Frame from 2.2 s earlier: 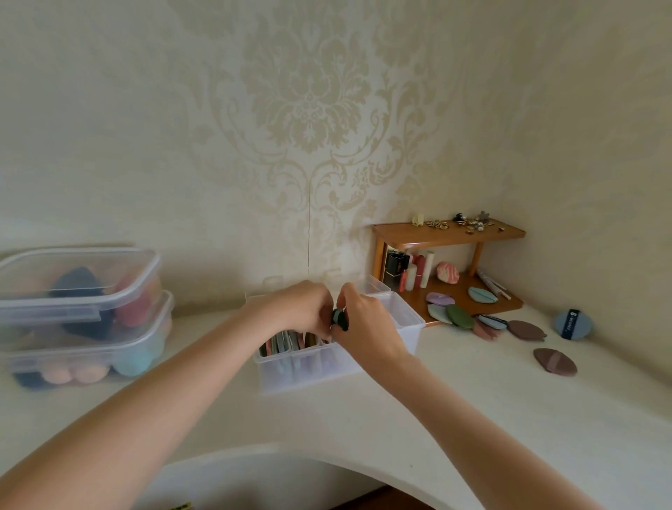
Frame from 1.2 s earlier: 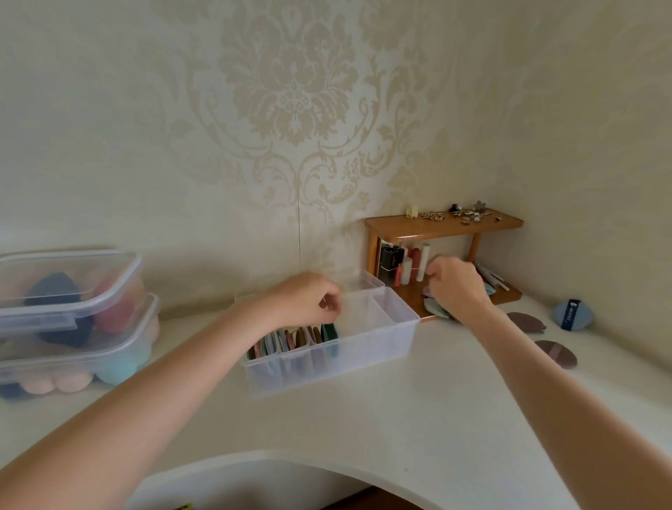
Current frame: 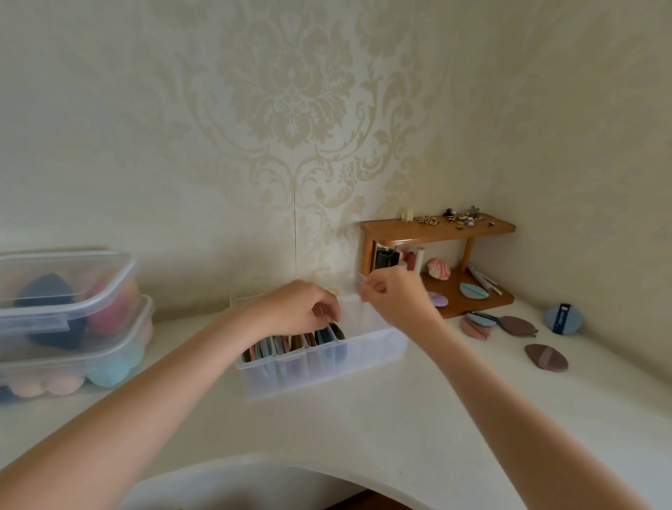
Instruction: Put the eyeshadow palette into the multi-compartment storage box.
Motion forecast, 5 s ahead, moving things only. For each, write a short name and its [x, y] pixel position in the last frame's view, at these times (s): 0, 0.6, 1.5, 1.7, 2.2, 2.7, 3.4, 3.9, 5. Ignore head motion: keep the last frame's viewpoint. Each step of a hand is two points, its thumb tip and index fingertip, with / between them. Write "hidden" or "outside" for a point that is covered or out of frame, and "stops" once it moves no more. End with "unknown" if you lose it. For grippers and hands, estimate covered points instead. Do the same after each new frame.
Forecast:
grey-green makeup puff: hidden [426, 307] [337, 331] [334, 333] [335, 335] [335, 335] hidden hidden hidden
lilac makeup puff: [437, 300] [437, 300] [437, 300] [437, 300] [426, 303] [385, 273] [346, 335] [346, 335] hidden
blue teardrop puff with black strap: [481, 319] [481, 319] [481, 319] [481, 319] [481, 319] [481, 319] [481, 319] [471, 306] [349, 342]
left hand: [330, 317]/[343, 319] [328, 321]/[344, 324] [326, 326]/[336, 322] [325, 328]/[335, 326] [326, 326]/[346, 331] [324, 330]/[339, 333] [326, 328]/[348, 317] [330, 332]/[350, 328] [329, 334]/[346, 332]
right hand: [364, 281]/[361, 289] [426, 305]/[421, 296] [339, 302]/[341, 303] [339, 311]/[334, 320] [417, 318]/[411, 307] [393, 264]/[394, 267] [390, 282]/[381, 287] [459, 312]/[464, 314] [353, 328]/[351, 331]

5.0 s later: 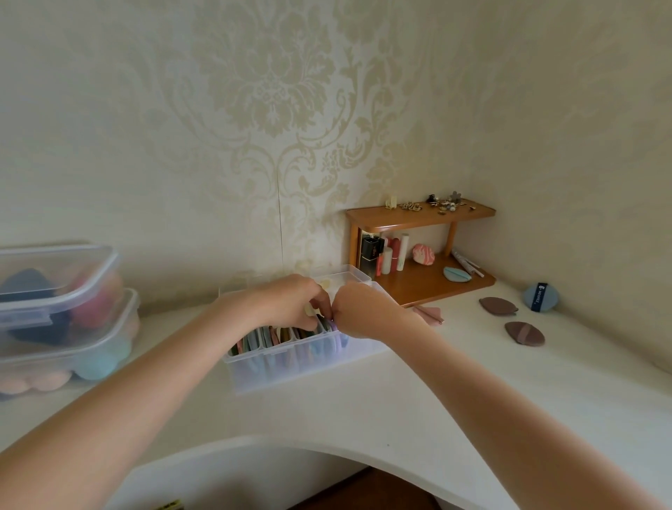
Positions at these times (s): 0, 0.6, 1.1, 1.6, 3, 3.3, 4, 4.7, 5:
dusty pink makeup puff: [428, 313] [422, 313] [412, 276] [349, 308] hidden hidden hidden hidden hidden
brown teardrop puff with ribbon: [525, 333] [525, 333] [525, 333] [525, 333] [417, 287] [378, 293] [368, 329] stops
plain brown teardrop puff: [499, 306] [499, 306] [499, 306] [499, 306] [499, 306] [499, 306] [499, 306] [417, 282] [386, 288]
left hand: [316, 320]/[333, 317] [339, 320]/[345, 320] [343, 321]/[346, 320] [343, 310]/[347, 298] [366, 331]/[373, 333] [368, 326]/[375, 331] [368, 333]/[377, 320] [363, 333]/[378, 335] [364, 331]/[375, 333]
right hand: [340, 313]/[338, 317] [419, 307]/[426, 316] [422, 276]/[424, 270] [350, 293]/[342, 295] [433, 276]/[423, 276] [389, 285]/[384, 271] [409, 285]/[398, 289] [421, 272]/[424, 276] [377, 290]/[368, 288]

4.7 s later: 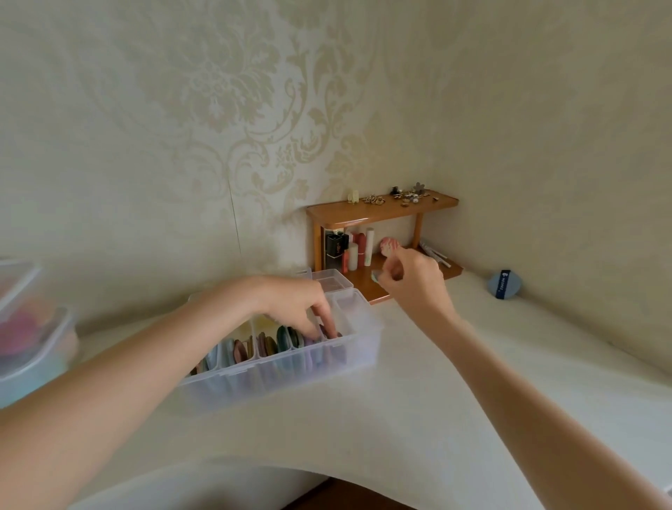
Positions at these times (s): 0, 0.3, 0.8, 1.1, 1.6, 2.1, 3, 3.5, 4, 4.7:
plain brown teardrop puff: [378, 278] [343, 287] [328, 326] stops
light blue teardrop puff: [423, 266] [423, 266] [423, 266] [423, 266] [423, 266] [423, 266] [423, 266] [351, 302] [347, 319] [342, 326]
left hand: [323, 336]/[340, 336] [323, 333]/[337, 334] [323, 330]/[337, 322] [319, 324]/[326, 323] [330, 318]/[335, 317] [338, 314]/[341, 316] [340, 322]/[345, 325] [334, 309]/[333, 311] [343, 312]/[357, 298] [343, 313]/[354, 318]
right hand: [382, 267]/[386, 271] [335, 290]/[326, 288] [325, 308]/[315, 299] [324, 308]/[319, 303] [336, 289]/[335, 291] [403, 270]/[408, 272] [374, 294]/[373, 288] [351, 277]/[342, 270] [342, 283]/[341, 295] [389, 247]/[393, 254]

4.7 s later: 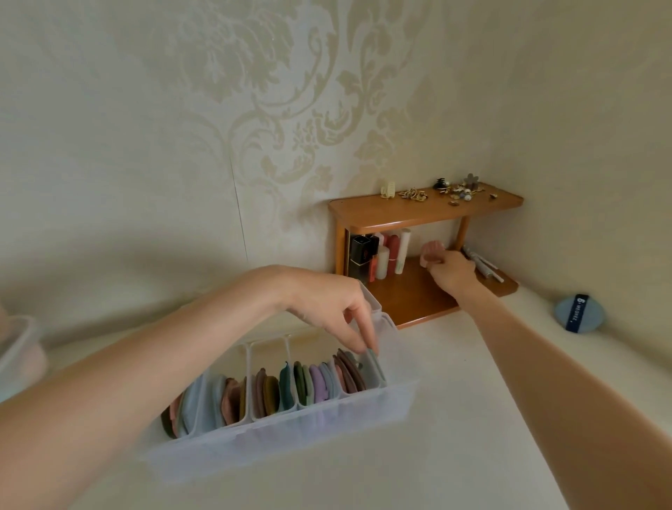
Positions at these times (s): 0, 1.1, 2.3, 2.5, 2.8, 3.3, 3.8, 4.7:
pink striped makeup puff: [433, 254] [380, 355] [382, 351] [382, 351] [382, 351] [382, 351] hidden hidden
round blue puff with navy strap: [579, 313] [579, 313] [393, 346] [391, 350] [391, 350] [391, 350] hidden hidden
clear compartment box with yellow handle: [278, 400] [278, 400] [278, 400] [278, 400] [266, 394] [189, 423] [199, 399] [132, 380]
stacked clear tubs of makeup sponges: [15, 354] [15, 354] [15, 354] [15, 354] [15, 354] [15, 354] [15, 354] outside
left hand: [370, 349]/[384, 354] [385, 348]/[391, 351] [379, 352]/[389, 346] [301, 294]/[308, 288] [193, 327]/[170, 279] [150, 314]/[143, 298] [166, 375]/[161, 350] outside
right hand: [428, 253]/[431, 260] [522, 300]/[521, 284] [378, 333]/[376, 339] [385, 273]/[385, 283] [345, 309]/[343, 289] [283, 369]/[287, 322] [283, 367]/[268, 322] outside

